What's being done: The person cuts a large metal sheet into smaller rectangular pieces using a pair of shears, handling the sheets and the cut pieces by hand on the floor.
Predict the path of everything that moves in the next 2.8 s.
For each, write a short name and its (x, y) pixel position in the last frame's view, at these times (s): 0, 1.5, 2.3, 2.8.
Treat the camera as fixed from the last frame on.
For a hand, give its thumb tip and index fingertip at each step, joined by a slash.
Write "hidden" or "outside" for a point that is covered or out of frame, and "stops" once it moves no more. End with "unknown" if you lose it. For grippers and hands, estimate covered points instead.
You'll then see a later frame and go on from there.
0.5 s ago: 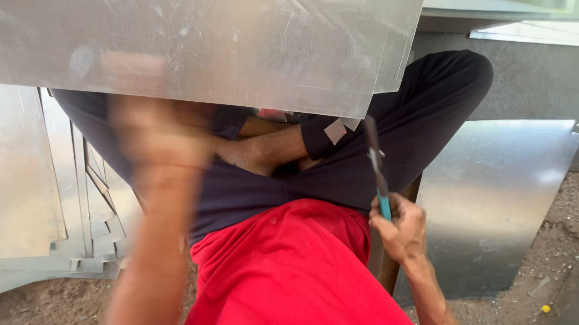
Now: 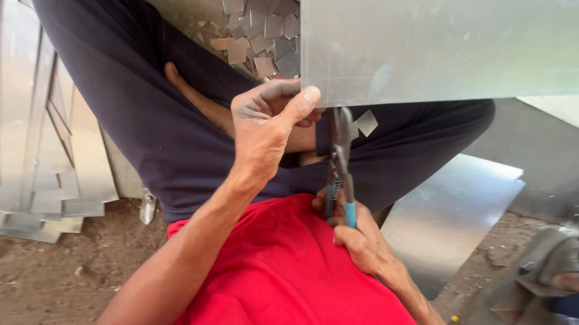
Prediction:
large metal sheet: (443, 50) (372, 22) (391, 30) outside
shears with teal handles: (341, 167) (432, 202) (420, 185) (416, 189)
left hand: (311, 94)/(314, 91) (457, 124)/(455, 128) (461, 135)/(459, 133) (460, 124)/(449, 112)
right hand: (340, 234)/(320, 203) (402, 244)/(389, 204) (400, 215)/(395, 208) (399, 223)/(391, 216)

